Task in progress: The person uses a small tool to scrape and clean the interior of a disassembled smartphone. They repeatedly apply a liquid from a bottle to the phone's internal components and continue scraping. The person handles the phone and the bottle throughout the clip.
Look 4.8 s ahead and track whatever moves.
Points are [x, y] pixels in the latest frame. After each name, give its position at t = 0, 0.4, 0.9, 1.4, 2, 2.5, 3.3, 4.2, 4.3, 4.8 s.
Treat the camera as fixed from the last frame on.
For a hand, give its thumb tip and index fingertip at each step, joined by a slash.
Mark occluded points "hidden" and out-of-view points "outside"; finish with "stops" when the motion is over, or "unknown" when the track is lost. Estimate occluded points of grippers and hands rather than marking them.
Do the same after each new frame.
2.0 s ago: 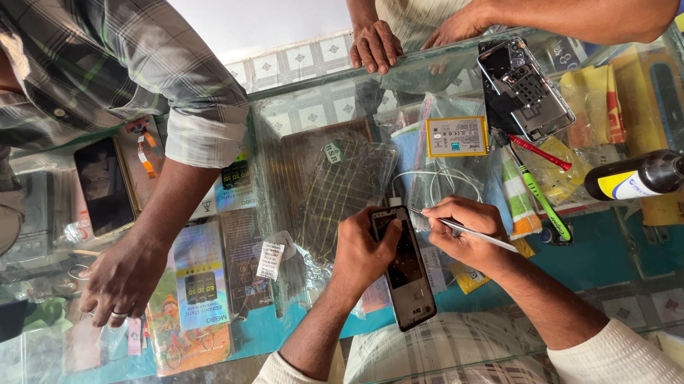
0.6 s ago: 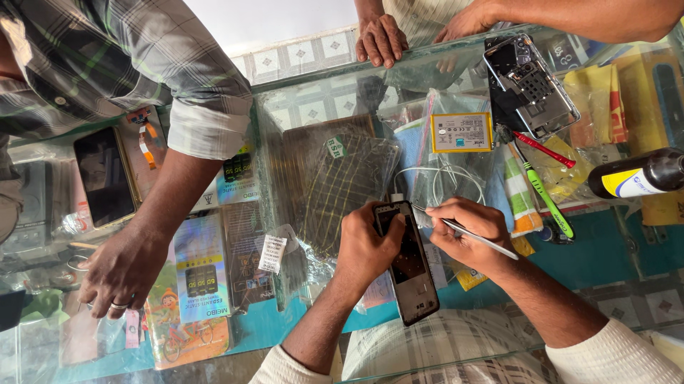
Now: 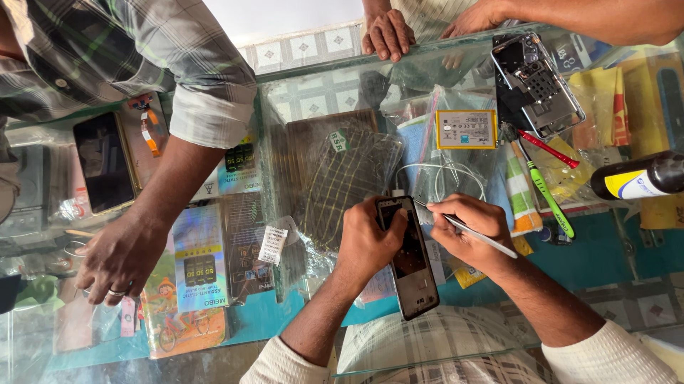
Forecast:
silver metal tweezers: [467, 229] [471, 235] [487, 271] [509, 331] [471, 230] [471, 229] [493, 282] [468, 223] stops
right hand: [436, 219]/[435, 208] [435, 223]/[437, 213] [442, 257]/[442, 246] [467, 323]/[465, 310] [439, 223]/[434, 209] [440, 219]/[434, 206] [450, 270]/[447, 258] [442, 217]/[433, 200] stops

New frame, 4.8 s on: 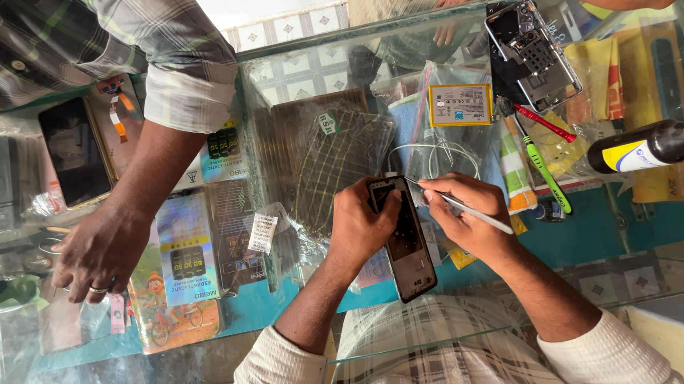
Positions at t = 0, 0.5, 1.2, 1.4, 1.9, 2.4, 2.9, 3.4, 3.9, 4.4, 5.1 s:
black smartphone: [402, 239] [403, 240] [400, 239] [398, 239] [376, 204] [365, 232] [365, 236] [366, 238] [367, 238] [369, 241] [371, 242]
silver metal tweezers: [461, 206] [460, 219] [498, 291] [504, 307] [497, 228] [465, 209] [460, 218] [460, 223] [456, 230] [477, 264] [477, 282]
left hand: [394, 192]/[389, 191] [395, 193]/[388, 192] [392, 193]/[386, 194] [390, 193]/[384, 192] [363, 201]/[336, 180] [399, 250]/[343, 198] [397, 255]/[344, 201] [395, 254]/[349, 206] [396, 254]/[345, 210] [399, 255]/[347, 213] [404, 258]/[348, 215]
right hand: [431, 196]/[425, 183] [431, 205]/[428, 191] [458, 287]/[455, 273] [463, 303]/[459, 290] [458, 218]/[451, 205] [432, 206]/[423, 195] [426, 213]/[423, 194] [428, 214]/[423, 198] [427, 219]/[423, 200] [441, 250]/[438, 232] [448, 267]/[444, 248]

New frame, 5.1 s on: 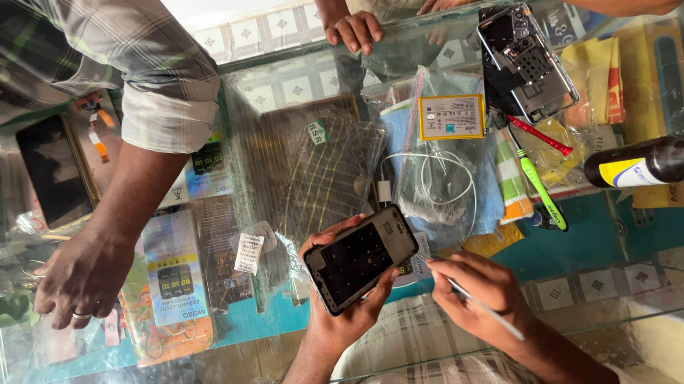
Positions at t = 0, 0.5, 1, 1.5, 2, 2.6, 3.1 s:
silver metal tweezers: [470, 297] [481, 289] [481, 294] [478, 298] [456, 263] [457, 259] [449, 268]
right hand: [441, 281]/[436, 262] [444, 272]/[440, 252] [444, 271]/[441, 254] [441, 274]/[437, 254] [427, 244]/[423, 226] [422, 238]/[415, 221] [416, 240]/[410, 224]

